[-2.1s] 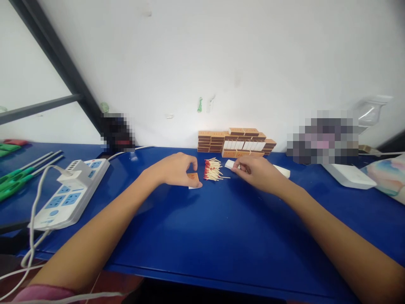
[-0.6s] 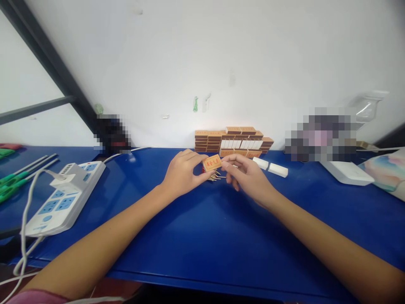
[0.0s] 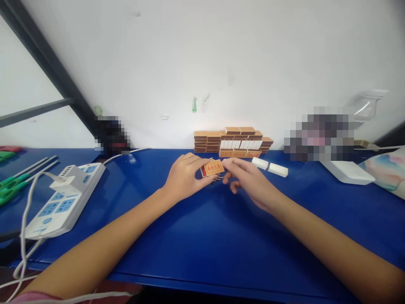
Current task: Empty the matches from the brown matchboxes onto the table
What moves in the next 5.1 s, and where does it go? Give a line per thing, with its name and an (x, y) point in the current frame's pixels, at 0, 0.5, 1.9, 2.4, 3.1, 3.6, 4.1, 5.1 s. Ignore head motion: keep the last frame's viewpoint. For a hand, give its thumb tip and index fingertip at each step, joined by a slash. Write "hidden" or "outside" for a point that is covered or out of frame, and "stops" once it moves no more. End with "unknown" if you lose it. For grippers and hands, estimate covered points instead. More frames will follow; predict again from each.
brown matchbox sleeve: (215, 167) (215, 172) (251, 156) (277, 149) (276, 148) stops
white matchbox tray: (204, 171) (205, 175) (209, 171) (210, 173) (211, 174) stops
bunch of red-tipped matches: (203, 171) (205, 175) (209, 170) (210, 172) (210, 173) stops
left hand: (216, 173)/(212, 163) (218, 181)/(215, 166) (213, 177)/(212, 164) (213, 179)/(212, 166) (213, 181)/(211, 169) (215, 183)/(212, 172) stops
right hand: (222, 159)/(222, 167) (218, 165)/(222, 174) (254, 147)/(254, 149) (284, 143)/(281, 147) (272, 150)/(276, 153) (279, 148)/(278, 152) (277, 149)/(278, 153) (273, 147)/(278, 147)

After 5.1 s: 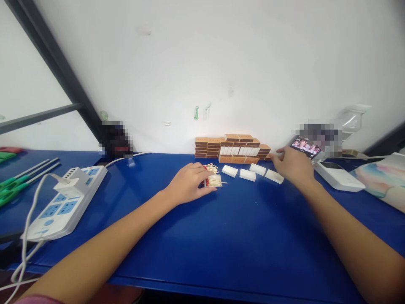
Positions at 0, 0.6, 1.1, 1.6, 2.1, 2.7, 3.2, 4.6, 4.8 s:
white matchbox tray: (213, 181) (214, 182) (213, 182) (210, 181) (209, 179) (208, 181) (221, 169) (250, 172) (248, 166)
bunch of red-tipped matches: (213, 180) (214, 181) (213, 181) (210, 181) (209, 184) stops
left hand: (216, 189)/(214, 176) (215, 192)/(215, 176) (216, 202)/(219, 168) (214, 196)/(215, 166) (213, 194)/(215, 167) (212, 195)/(214, 167) stops
right hand: (271, 154)/(275, 155) (218, 174)/(224, 187) (217, 177)/(222, 186) (214, 178)/(215, 183) (215, 180)/(213, 182) (216, 184)/(212, 180) (230, 168)/(227, 170) (244, 179)/(248, 174) (240, 172)/(247, 170)

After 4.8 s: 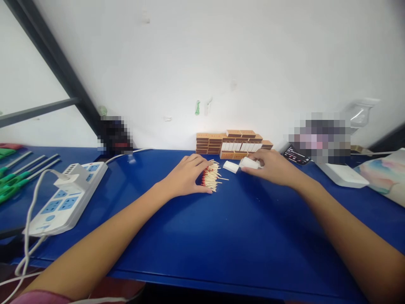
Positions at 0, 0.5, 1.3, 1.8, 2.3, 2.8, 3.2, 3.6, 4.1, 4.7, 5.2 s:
white matchbox tray: (250, 162) (236, 163) (243, 159) (243, 158) (243, 158) (249, 152) (247, 158) stops
white matchbox tray: (231, 166) (231, 166) (241, 164) stops
white matchbox tray: (248, 166) (235, 165) (242, 162) stops
white matchbox tray: (278, 172) (278, 172) hidden hidden hidden hidden hidden hidden (277, 173) (261, 163) (260, 162)
right hand: (242, 168)/(248, 166) (228, 167)/(233, 167) (235, 168)/(242, 157) (240, 161)/(242, 158) (241, 161)/(244, 163) (248, 153)/(246, 154) (244, 163)/(244, 161) (244, 164)/(245, 158) (273, 172)/(279, 166) (260, 165)/(262, 163) (251, 160)/(252, 159)

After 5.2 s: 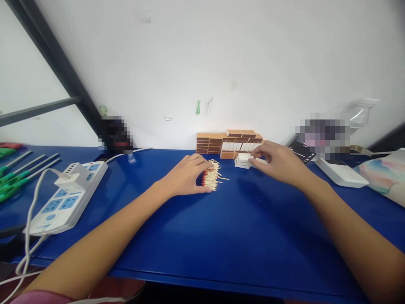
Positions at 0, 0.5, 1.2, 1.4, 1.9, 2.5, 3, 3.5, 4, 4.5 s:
brown matchbox sleeve: (203, 134) (203, 134) (203, 134) (203, 134) (203, 134) (203, 134) (205, 134) (203, 136) (175, 166) (211, 180)
brown matchbox: (203, 139) (203, 139) (203, 139) (203, 139) (203, 139) (203, 139) (203, 139) (204, 140) (177, 171) (175, 167)
left hand: (212, 192)/(215, 169) (211, 191)/(215, 168) (211, 190)/(217, 162) (211, 189)/(216, 162) (211, 189)/(212, 166) (212, 183)/(209, 167) (205, 141)/(206, 131) (203, 146)/(200, 138) (178, 176)/(173, 169) (213, 193)/(214, 174)
right hand: (251, 160)/(252, 159) (230, 179)/(232, 184) (222, 181)/(224, 182) (227, 181)/(229, 186) (218, 178)/(220, 180) (225, 174)/(225, 178) (225, 174)/(225, 176) (227, 172)/(227, 175) (231, 170)/(232, 173) (213, 177)/(213, 175)

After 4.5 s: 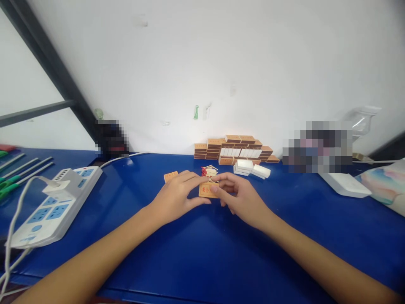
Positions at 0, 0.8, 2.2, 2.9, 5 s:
brown matchbox sleeve: (208, 190) (211, 180) (209, 187) (206, 185) hidden
white matchbox tray with matches: hidden hidden (200, 189) hidden (211, 188)
left hand: (211, 203)/(212, 183) (204, 190)/(205, 178) (211, 197)/(210, 178) (210, 192)/(208, 179) (212, 197)/(209, 181)
right hand: (210, 187)/(212, 184) (221, 173)/(223, 173) (215, 182)/(216, 180) (219, 179)/(220, 176) unknown

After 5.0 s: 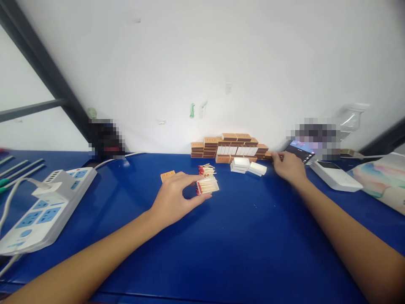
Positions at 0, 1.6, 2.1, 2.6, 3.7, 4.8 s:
brown matchbox sleeve: hidden (271, 155) (271, 154) hidden (269, 154) (280, 149)

